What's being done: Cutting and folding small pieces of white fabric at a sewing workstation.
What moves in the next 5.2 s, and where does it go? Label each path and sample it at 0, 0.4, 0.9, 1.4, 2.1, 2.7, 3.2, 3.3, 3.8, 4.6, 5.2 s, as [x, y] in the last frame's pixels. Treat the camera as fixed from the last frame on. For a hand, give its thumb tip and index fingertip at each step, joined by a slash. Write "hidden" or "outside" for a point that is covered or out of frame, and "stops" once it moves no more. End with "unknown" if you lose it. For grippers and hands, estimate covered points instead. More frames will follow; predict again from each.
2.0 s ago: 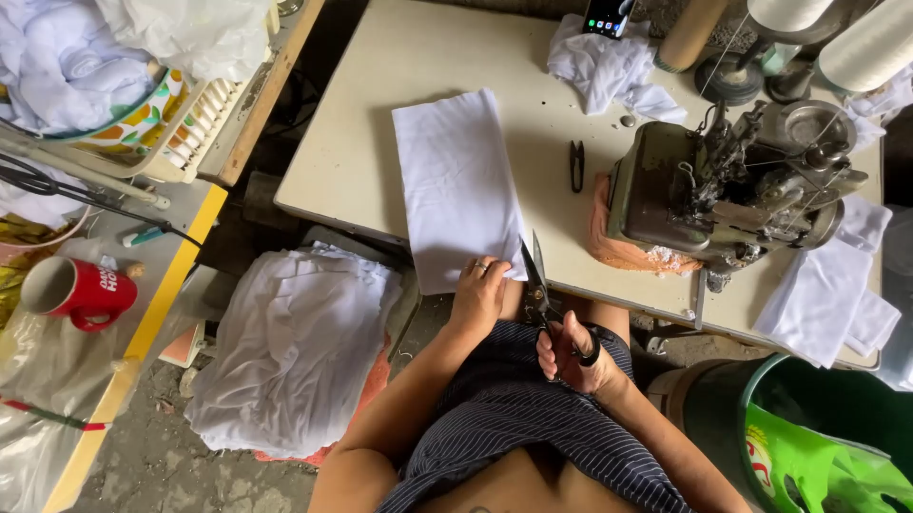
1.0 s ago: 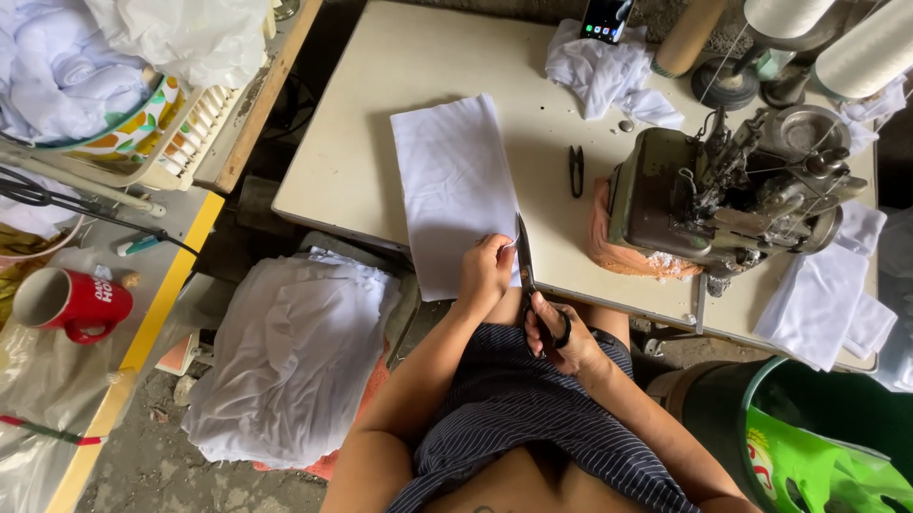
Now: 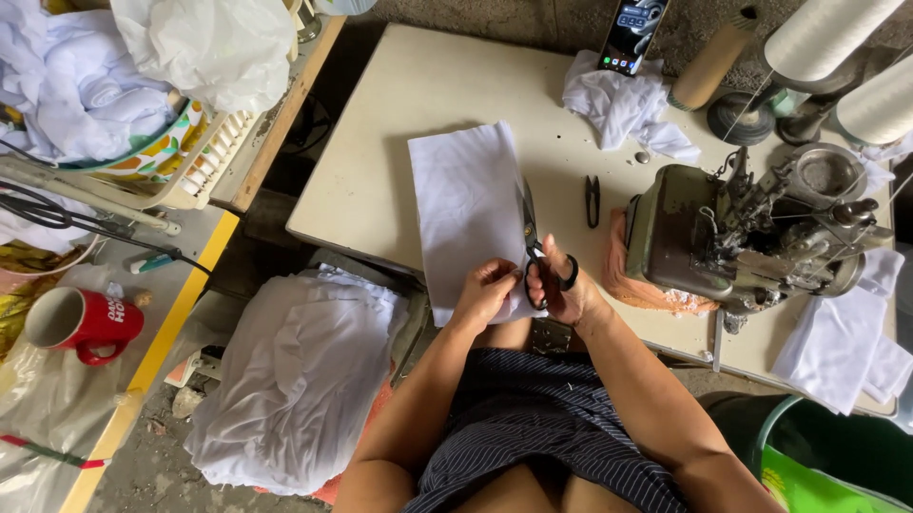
large black tailor's scissors: [531, 237] [528, 213] [520, 186] [513, 160] [561, 229] [586, 372] [572, 378] [568, 371] [561, 357] [549, 321] [541, 284]
folded white fabric stack: [471, 221] [470, 216] [471, 210] [472, 196] [480, 204] [493, 242] [490, 253] [490, 256] [488, 255] [479, 241] [477, 230]
left hand: [520, 274]/[520, 273] [523, 274]/[522, 272] [517, 273]/[516, 274] [518, 266]/[515, 266] [507, 267]/[501, 257] [536, 312]/[534, 304] [534, 306]/[533, 306] [533, 306]/[534, 306] [545, 311]/[541, 303] [532, 305]/[534, 303] [523, 305]/[524, 304]
right hand: [550, 234]/[531, 273] [543, 204]/[529, 242] [531, 179]/[525, 215] [528, 140]/[513, 188] [559, 237]/[557, 288] [622, 394]/[594, 425] [601, 395]/[579, 430] [593, 387]/[571, 422] [576, 372]/[560, 407] [563, 327]/[548, 362] [559, 282]/[535, 327]

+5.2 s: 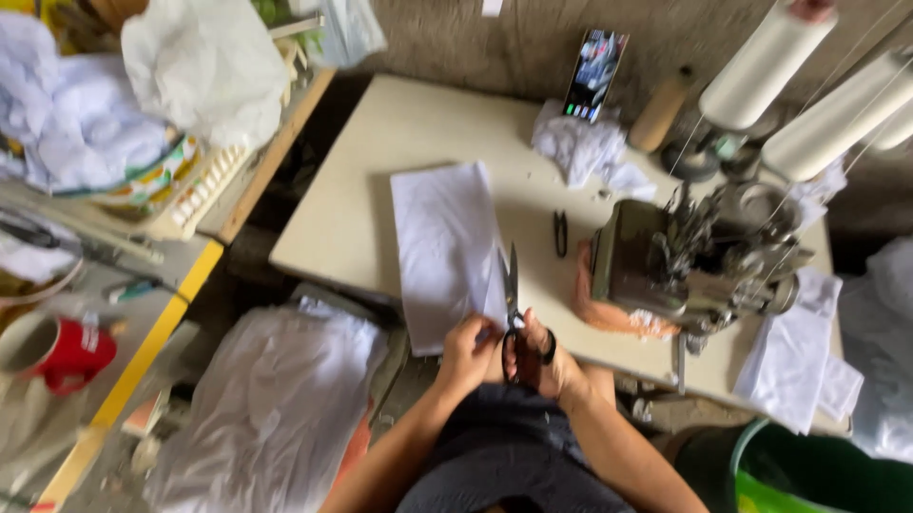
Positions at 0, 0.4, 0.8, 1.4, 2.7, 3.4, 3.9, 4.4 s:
large black tailor's scissors: [512, 311] [509, 275] [506, 252] [497, 226] [539, 217] [551, 213] [549, 214] [534, 227]
folded white fabric stack: [448, 255] [453, 240] [456, 232] [455, 221] [504, 161] [504, 161] [504, 161] [478, 230]
left hand: [497, 333]/[497, 331] [498, 330]/[500, 328] [499, 330]/[497, 330] [498, 327]/[499, 327] [554, 115]/[564, 70] [567, 90]/[592, 44] [553, 91]/[571, 51] [492, 301]/[491, 287]
right hand: [529, 308]/[508, 353] [524, 274]/[509, 319] [522, 247]/[505, 291] [506, 221]/[505, 254] [518, 242]/[532, 263] [528, 236]/[539, 258] [526, 234]/[532, 254] [512, 250]/[525, 275]

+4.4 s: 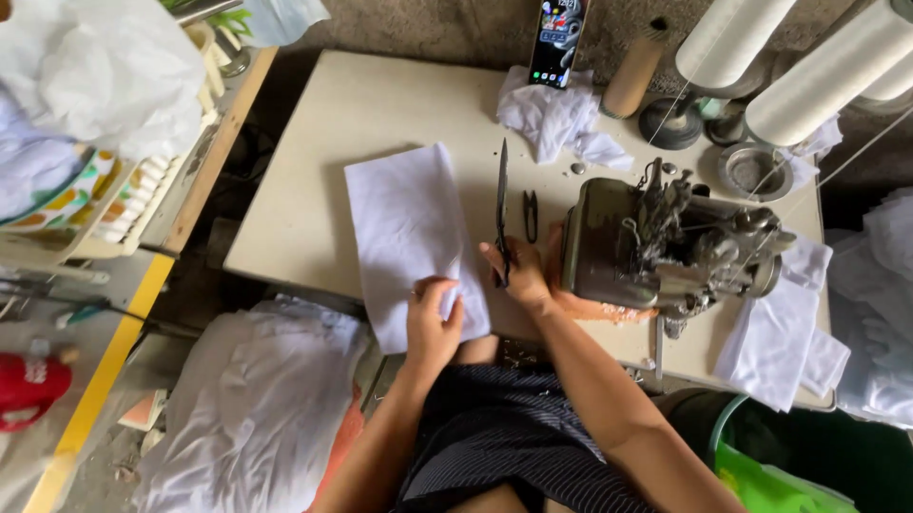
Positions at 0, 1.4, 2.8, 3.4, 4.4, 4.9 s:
large black tailor's scissors: [501, 214] [518, 413] [495, 400] [486, 371] [460, 267] [453, 232]
folded white fabric stack: [414, 245] [396, 317] [384, 321] [378, 307] [358, 270] [366, 247]
left hand: [460, 298]/[457, 284] [463, 339]/[471, 339] [481, 342]/[477, 340] [469, 341]/[467, 337] [451, 340]/[446, 335] [452, 338]/[446, 334]
right hand: [479, 242]/[495, 267] [554, 437]/[531, 469] [504, 414]/[500, 451] [492, 388]/[484, 422] [464, 269]/[464, 303] [470, 227]/[454, 270]

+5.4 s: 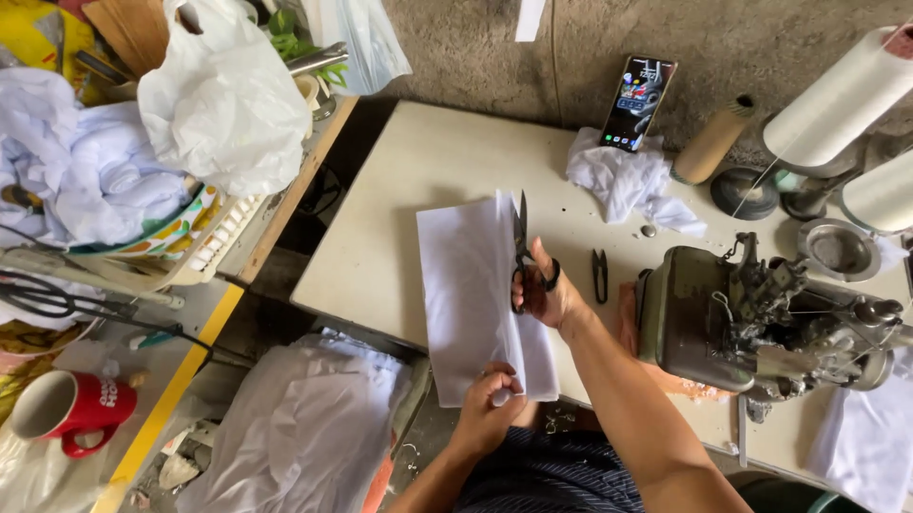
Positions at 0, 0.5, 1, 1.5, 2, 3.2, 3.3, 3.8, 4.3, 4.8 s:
large black tailor's scissors: [521, 248] [531, 225] [596, 449] [578, 479] [573, 463] [549, 415] [546, 399] [535, 353] [533, 311] [519, 272]
folded white fabric stack: [478, 296] [480, 300] [485, 310] [486, 319] [485, 322] [477, 311] [478, 313] [478, 310] [476, 298] [474, 296]
left hand: [523, 397]/[519, 397] [513, 382]/[510, 380] [541, 412]/[538, 396] [538, 397]/[535, 395] [554, 410]/[543, 401] [533, 394]/[528, 391] [533, 395]/[529, 393] [527, 389]/[525, 387] [517, 392]/[512, 389] [514, 388]/[509, 387]
right hand: [536, 237]/[520, 282] [520, 234]/[531, 265] [633, 472]/[602, 505] [621, 497]/outside [589, 480]/outside [560, 426]/[537, 465] [550, 412]/[538, 450] [541, 364]/[533, 401] [553, 311]/[528, 351] [540, 262]/[514, 305]

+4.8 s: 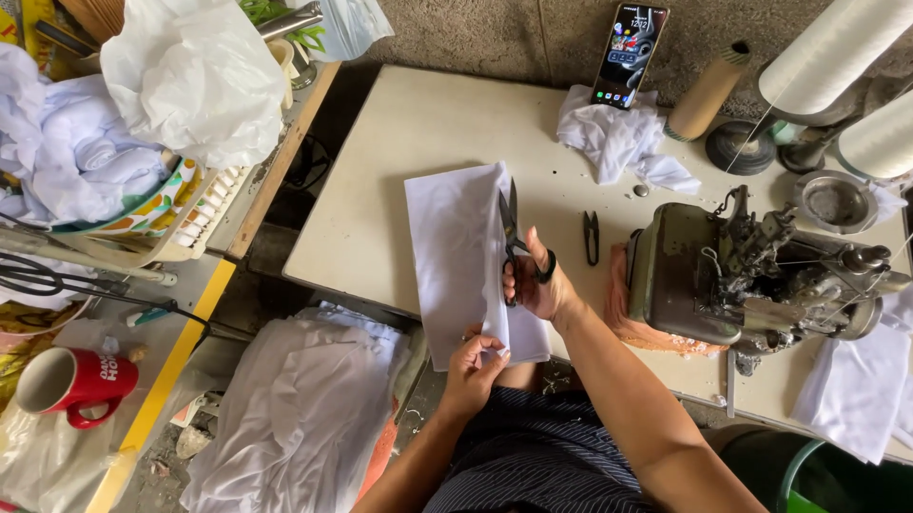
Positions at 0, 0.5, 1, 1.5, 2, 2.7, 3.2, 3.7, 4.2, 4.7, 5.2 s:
large black tailor's scissors: [511, 238] [511, 232] [505, 202] [579, 357] [582, 432] [562, 424] [561, 413] [551, 384] [538, 378] [537, 372] [531, 320]
folded white fabric stack: [466, 264] [466, 262] [466, 263] [471, 269] [474, 278] [474, 284] [472, 282] [469, 281] [468, 273] stops
left hand: [509, 353]/[504, 352] [510, 356]/[503, 355] [504, 351]/[498, 348] [523, 354]/[523, 345] [533, 364]/[529, 358] [530, 356]/[525, 357] [545, 360]/[539, 352] [530, 357]/[532, 355] [521, 348]/[518, 342] stops
right hand: [532, 227]/[507, 271] [518, 221]/[508, 260] [504, 190]/[506, 224] [598, 397]/[593, 418] [636, 457]/[598, 490] [593, 439]/[568, 477] [575, 432]/[565, 469] [557, 398]/[549, 432] [552, 393]/[533, 434] [550, 383]/[535, 428] [547, 326]/[523, 371]

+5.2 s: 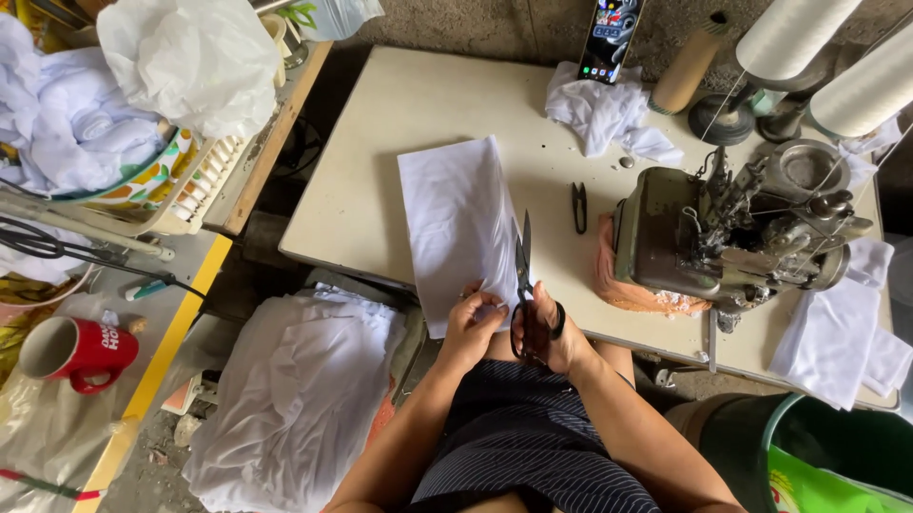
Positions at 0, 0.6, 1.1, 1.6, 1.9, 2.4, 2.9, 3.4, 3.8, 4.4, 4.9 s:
large black tailor's scissors: [522, 278] [511, 229] [506, 226] [503, 196] [499, 175] [519, 180] [570, 371] [553, 374] [553, 360] [543, 344] [530, 310]
left hand: [510, 309]/[505, 306] [495, 312]/[489, 309] [494, 308]/[487, 305] [491, 310]/[487, 307] [491, 307]/[488, 304] [486, 288]/[484, 284] [522, 320]/[518, 308] [518, 315]/[515, 313] [532, 319]/[521, 311] [521, 312]/[522, 310] [514, 314]/[512, 309]
right hand: [537, 282]/[515, 327] [522, 226]/[514, 263] [523, 219]/[503, 263] [519, 186]/[502, 230] [504, 165]/[501, 202] [514, 184]/[517, 220] [617, 398]/[579, 427] [590, 388]/[561, 426] [580, 374]/[553, 410] [554, 357]/[541, 395] [533, 317]/[531, 356]

